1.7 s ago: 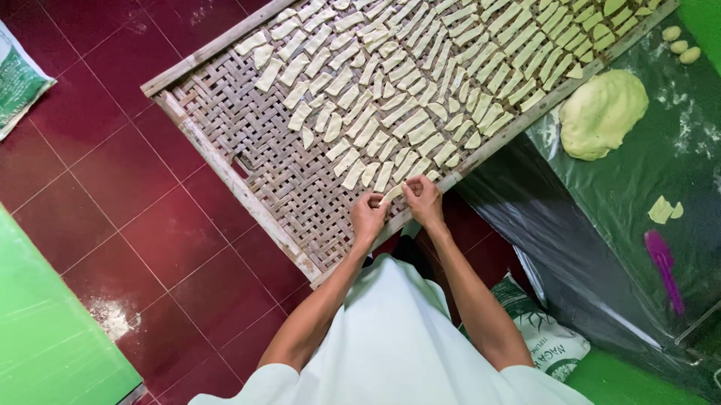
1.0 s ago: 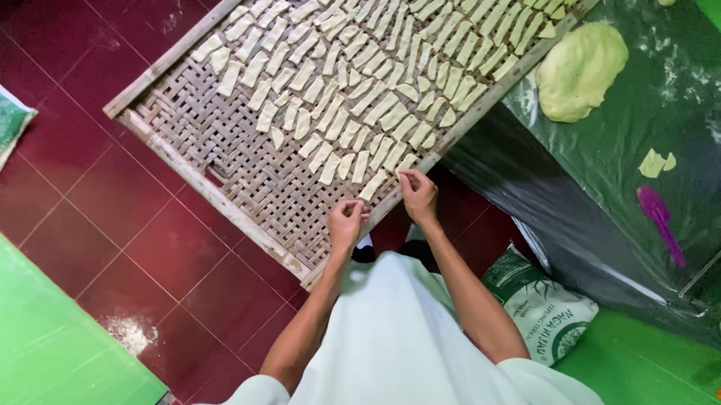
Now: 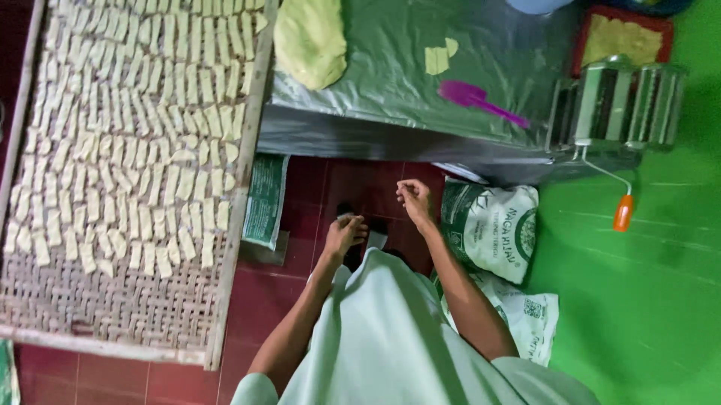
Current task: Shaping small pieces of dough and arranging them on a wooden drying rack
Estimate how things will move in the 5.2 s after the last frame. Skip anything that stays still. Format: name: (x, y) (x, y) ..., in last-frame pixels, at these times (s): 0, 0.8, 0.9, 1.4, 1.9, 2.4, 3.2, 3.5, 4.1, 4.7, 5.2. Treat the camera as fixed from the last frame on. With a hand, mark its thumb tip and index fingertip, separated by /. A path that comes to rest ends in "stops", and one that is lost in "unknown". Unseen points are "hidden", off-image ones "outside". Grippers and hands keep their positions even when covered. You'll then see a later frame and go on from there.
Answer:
short dough strip: (442, 60) (442, 60) (442, 60) (444, 55) (449, 49) (455, 43) (372, 118) (326, 162) (251, 209) (222, 204) (214, 202)
short dough strip: (431, 61) (431, 61) (431, 61) (437, 55) (435, 51) (432, 47) (377, 144) (336, 180) (271, 228) (260, 229) (249, 230)
left hand: (360, 219)/(362, 220) (425, 88)/(419, 93) (430, 71)/(424, 75) (447, 22)/(447, 6) (445, 22)/(443, 15) (448, 17)/(446, 15) (363, 129)/(372, 127) (319, 175)/(325, 168) (242, 218)/(245, 220) (217, 212)/(222, 216) (212, 213)/(219, 219)
right hand: (401, 187)/(399, 184) (453, 70)/(450, 67) (457, 56)/(456, 51) (463, 22)/(462, 11) (457, 31)/(454, 11) (476, 6)/outside (373, 98)/(364, 98) (319, 149)/(311, 149) (242, 199)/(235, 194) (211, 192)/(205, 191) (209, 189)/(204, 188)

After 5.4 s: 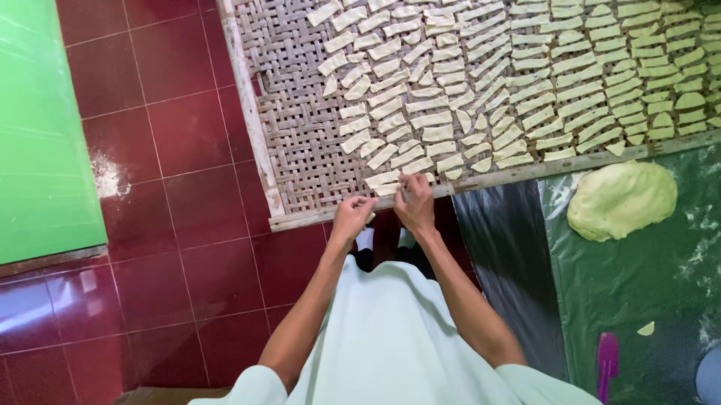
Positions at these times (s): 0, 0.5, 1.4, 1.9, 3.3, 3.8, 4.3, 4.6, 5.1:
short dough strip: (371, 217) (367, 207) (355, 195) (328, 205) stops
small half-round dough piece: (647, 328) (647, 328) (647, 328) (647, 328) (645, 325) (629, 317) (480, 262) (409, 242) (335, 201)
left hand: (377, 202)/(373, 203) (359, 206)/(357, 200) (342, 201)/(340, 198) (335, 208)/(335, 202) (548, 317)/(538, 313) (568, 319)/(562, 315) (496, 281)/(487, 272) (403, 254)/(399, 247) (323, 206)/(322, 200)
right hand: (399, 188)/(398, 183) (371, 207)/(371, 199) (363, 196)/(367, 194) (366, 190)/(368, 187) (659, 339)/(675, 343) (650, 334)/(654, 336) (493, 272)/(495, 266) (414, 252)/(414, 248) (335, 207)/(341, 203)

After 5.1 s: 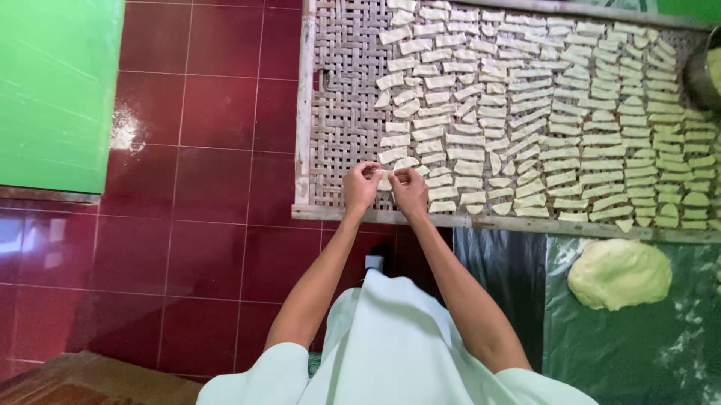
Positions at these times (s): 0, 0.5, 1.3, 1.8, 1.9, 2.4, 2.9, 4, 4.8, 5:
small half-round dough piece: (384, 174) (368, 171) (347, 166) (347, 166) (347, 166) (347, 166) (347, 166) hidden hidden hidden
small rounded portion of dough: outside outside outside outside outside outside outside outside (693, 290) (652, 319)
left hand: (381, 173)/(380, 167) (360, 169)/(360, 168) (351, 166)/(348, 162) (499, 279)/(500, 274) (511, 296)/(508, 294) (594, 315)/(572, 325) (718, 285)/outside (710, 268)/outside (705, 278)/outside (684, 277)/(720, 251)
right hand: (391, 177)/(395, 175) (373, 176)/(377, 175) (430, 205)/(431, 200) (498, 298)/(498, 294) (503, 305)/(503, 301) (560, 307)/(559, 303) (610, 310)/(608, 306) outside outside outside

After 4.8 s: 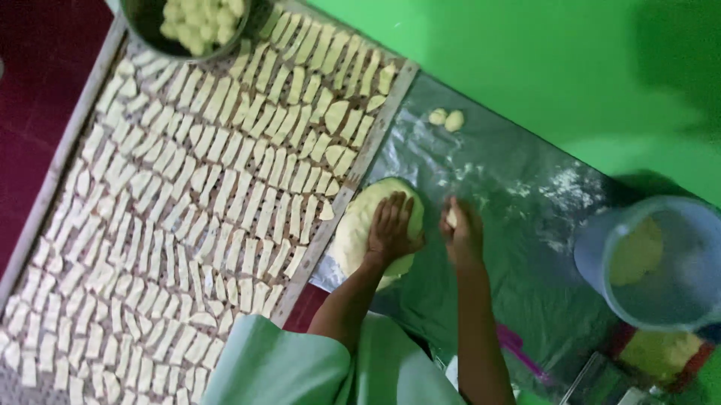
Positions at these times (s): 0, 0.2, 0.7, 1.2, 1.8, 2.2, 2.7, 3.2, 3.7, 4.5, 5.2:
small rounded portion of dough: (452, 218) (457, 264) (496, 345) outside outside outside outside outside outside outside outside
left hand: (425, 230)/(412, 195) (420, 236)/(412, 203) (423, 276)/(413, 247) outside outside outside outside outside outside outside outside
right hand: (455, 199)/(445, 203) (469, 251)/(457, 260) (536, 367)/(505, 367) outside outside outside outside outside outside outside outside

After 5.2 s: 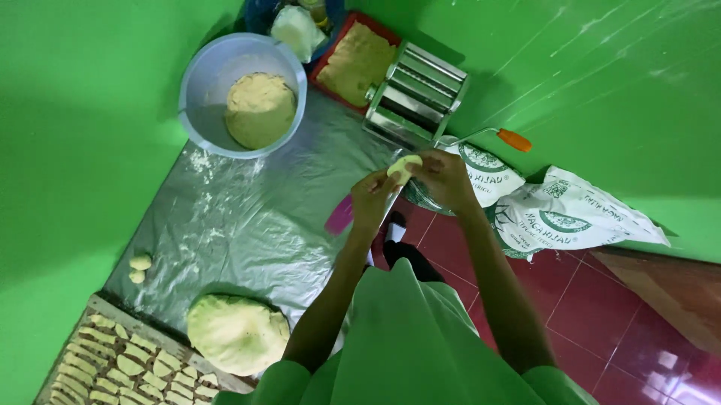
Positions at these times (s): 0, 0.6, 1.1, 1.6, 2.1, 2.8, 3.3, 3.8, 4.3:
small rounded portion of dough: (403, 169) (430, 101) (436, 92) (433, 93) (440, 92) stops
pasta machine crank with orange handle: (514, 139) (514, 139) (521, 140) (490, 151) (462, 191) (507, 177) (485, 169) (461, 220) (505, 186)
left hand: (396, 176)/(392, 174) (400, 116)/(399, 98) (413, 114)/(415, 108) (404, 118)/(406, 103) (381, 129)/(392, 137) (381, 139)/(391, 133) (390, 137)/(396, 132) (390, 138)/(395, 144) (385, 148)/(389, 147)
right hand: (406, 168)/(414, 160) (417, 110)/(421, 102) (479, 130)/(484, 116) (472, 156)/(484, 134) (443, 190)/(452, 187) (486, 170)/(493, 177) (473, 159)/(475, 164) (447, 212)/(451, 216) (483, 182)/(491, 188)

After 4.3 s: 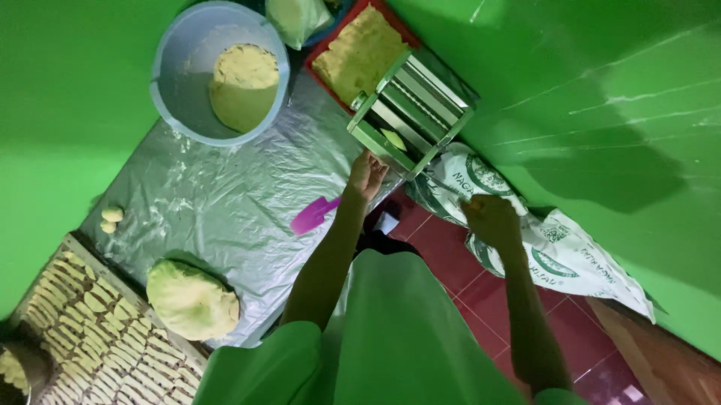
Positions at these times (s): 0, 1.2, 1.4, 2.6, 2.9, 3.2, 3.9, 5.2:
small rounded portion of dough: (393, 139) (380, 153) (378, 161) (361, 159) (351, 164) (338, 177) (259, 238) (241, 241)
pasta machine crank with orange handle: (488, 214) (437, 232) (449, 241) (439, 221) (464, 229) (463, 223) (459, 208) (459, 208)
purple plastic spatula: (318, 213) (318, 213) (318, 213) (318, 213) (318, 213) (318, 213) (318, 213) (210, 277)
left hand: (372, 146)/(377, 146) (365, 144)/(373, 145) (363, 149)/(368, 153) (346, 154)/(351, 157) (340, 156)/(345, 158) (331, 167)/(338, 170) (257, 239)/(264, 238) (285, 254)/(281, 247)
right hand: (463, 208)/(472, 214) (425, 225)/(425, 228) (427, 238)/(436, 240) (422, 214)/(427, 218) (436, 222)/(450, 229) (432, 211)/(447, 202) (278, 200)/(285, 209) (304, 211)/(303, 201)

